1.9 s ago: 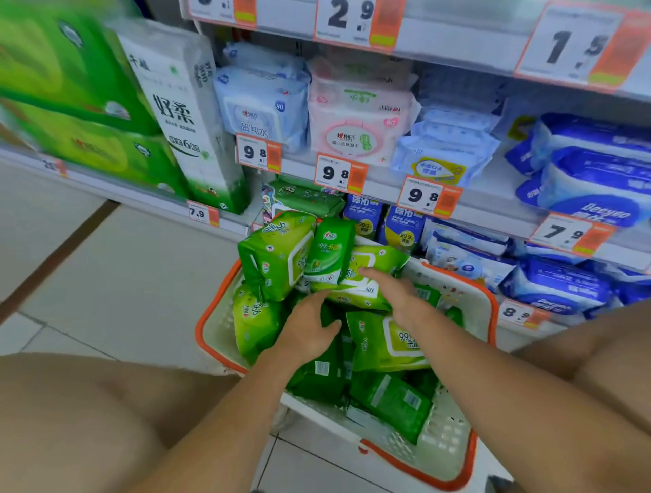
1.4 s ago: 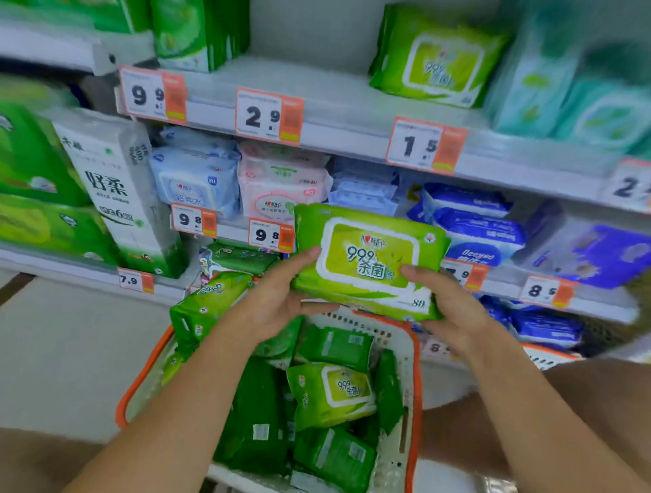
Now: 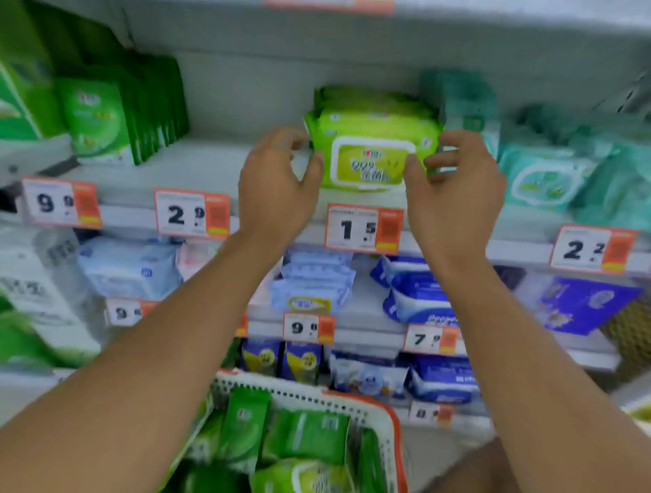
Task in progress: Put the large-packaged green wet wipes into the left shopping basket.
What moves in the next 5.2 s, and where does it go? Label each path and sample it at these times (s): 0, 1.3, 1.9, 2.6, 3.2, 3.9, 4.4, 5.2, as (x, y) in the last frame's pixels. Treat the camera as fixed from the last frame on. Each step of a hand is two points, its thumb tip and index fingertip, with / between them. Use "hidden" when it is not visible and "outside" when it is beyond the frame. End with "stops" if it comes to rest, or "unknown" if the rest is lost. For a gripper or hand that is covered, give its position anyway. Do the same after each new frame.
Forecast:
large lime-green wet wipes pack: (373, 150) hidden (377, 119) stops
large lime-green wet wipes pack: (302, 478) outside (261, 369) (375, 157) (377, 164) (387, 161) stops
large lime-green wet wipes pack: outside outside outside outside outside outside outside (150, 401)
large lime-green wet wipes pack: (128, 455) (128, 455) (128, 455) (128, 455) (128, 455) (162, 424) (181, 409) (181, 409)
left hand: (316, 154)/(305, 145) outside/(249, 488) (230, 362)/(194, 315) (349, 161)/(319, 126) (353, 171)/(322, 135) (142, 482)/(118, 447) outside (200, 335)/(206, 298)
right hand: (408, 156)/(433, 146) outside (283, 419)/(306, 392) (396, 180)/(427, 154) (400, 144)/(448, 122) outside outside (297, 271)/(270, 267)

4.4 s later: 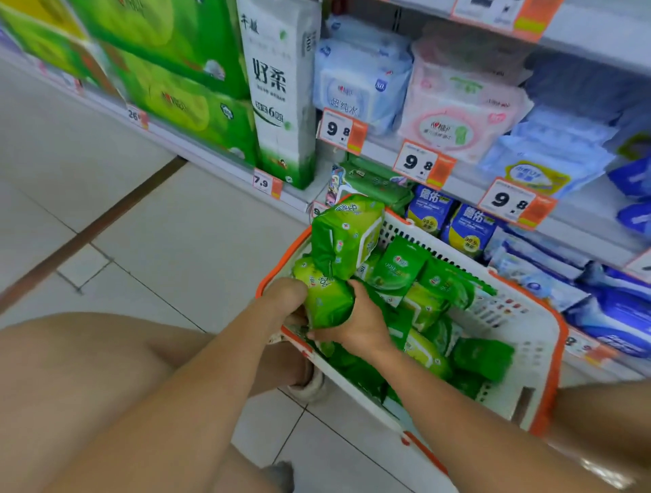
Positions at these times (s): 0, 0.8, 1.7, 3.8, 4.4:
large lime-green wet wipes pack: (323, 295) (620, 118) outside outside outside
large lime-green wet wipes pack: (348, 236) (348, 236) (348, 236) (372, 231) (445, 225)
left hand: (302, 297)/(310, 305) (617, 95)/(564, 79) outside (352, 243)/(359, 249) (431, 155)/(445, 173)
right hand: (303, 336)/(334, 284) outside outside (351, 259)/(386, 241) (584, 148)/(496, 155)

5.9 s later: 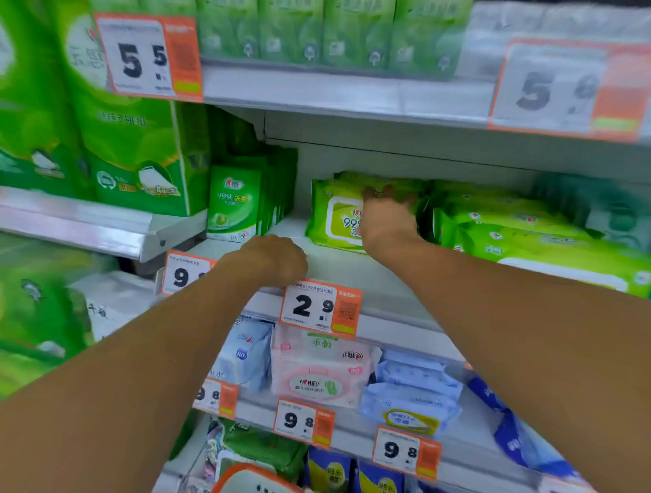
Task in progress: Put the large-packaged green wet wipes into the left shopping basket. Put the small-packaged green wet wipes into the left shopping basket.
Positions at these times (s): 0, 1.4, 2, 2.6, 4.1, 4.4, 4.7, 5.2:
large lime-green wet wipes pack: (354, 213) hidden (374, 225) (374, 225) hidden hidden hidden hidden
large lime-green wet wipes pack: hidden outside outside (357, 487) (384, 261) stops
left hand: (297, 264)/(298, 262) outside outside (287, 431)/(284, 395) (342, 426)/(335, 420) outside outside outside
right hand: (368, 228)/(370, 196) outside outside (427, 450)/(386, 420) (373, 416)/(370, 392) outside outside outside

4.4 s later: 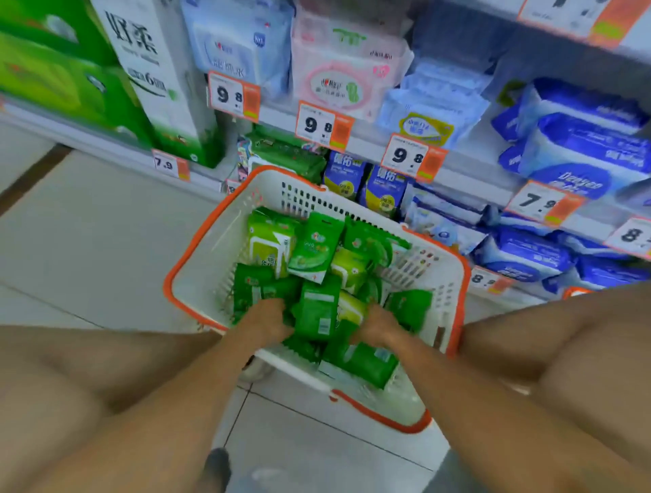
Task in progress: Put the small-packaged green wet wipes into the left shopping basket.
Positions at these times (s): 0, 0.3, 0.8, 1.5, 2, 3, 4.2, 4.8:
small dark-green wet wipes pack: (318, 308) (320, 303) (314, 321) (311, 298) (309, 303) (296, 275) outside outside
small dark-green wet wipes pack: (361, 358) (368, 363) (393, 328) (354, 317) (328, 297) (305, 281) outside outside
small dark-green wet wipes pack: (409, 309) (409, 309) (409, 309) (409, 309) (409, 309) (380, 350) outside outside
left hand: (298, 328)/(288, 318) (325, 319)/(306, 306) (316, 288)/(309, 287) (304, 260)/(298, 257) (319, 256)/(323, 261) (314, 275)/(294, 265) (383, 35)/outside outside
right hand: (347, 348)/(359, 323) (353, 360)/(363, 336) (391, 330)/(391, 289) (352, 269)/(350, 277) (352, 255)/(350, 257) (393, 327)/(391, 319) outside outside

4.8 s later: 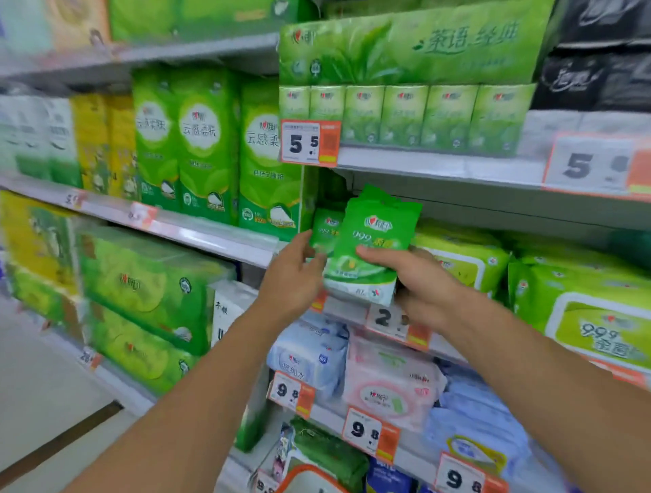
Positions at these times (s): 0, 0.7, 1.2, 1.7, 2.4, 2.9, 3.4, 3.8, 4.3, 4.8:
small dark-green wet wipes pack: (366, 242) (322, 237) hidden hidden hidden hidden hidden hidden hidden hidden
small dark-green wet wipes pack: (369, 244) (320, 238) hidden hidden hidden hidden hidden hidden hidden hidden
small dark-green wet wipes pack: (372, 247) (313, 241) hidden hidden hidden hidden hidden hidden hidden hidden
left hand: (318, 253)/(312, 233) (322, 279)/(321, 263) outside outside outside outside outside outside outside outside
right hand: (344, 254)/(354, 247) (311, 246)/(339, 252) outside outside outside outside outside outside outside outside

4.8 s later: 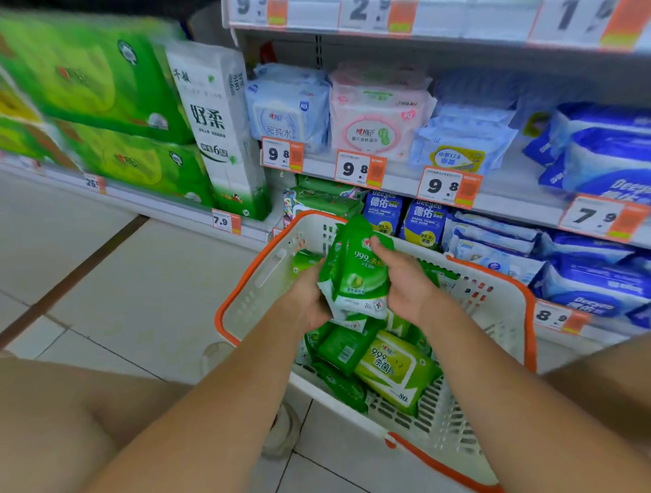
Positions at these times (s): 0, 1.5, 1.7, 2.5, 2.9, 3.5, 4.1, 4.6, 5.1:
small dark-green wet wipes pack: (362, 272) (430, 212) (431, 106) (351, 6) outside outside outside outside outside
small dark-green wet wipes pack: (339, 280) (366, 188) (368, 99) (339, 7) outside outside outside outside outside
left hand: (334, 251)/(362, 263) (396, 207)/(378, 173) (445, 109)/(386, 64) outside outside outside outside outside outside
right hand: (367, 241)/(354, 248) (418, 137)/(426, 124) (428, 25)/outside outside outside outside outside outside outside

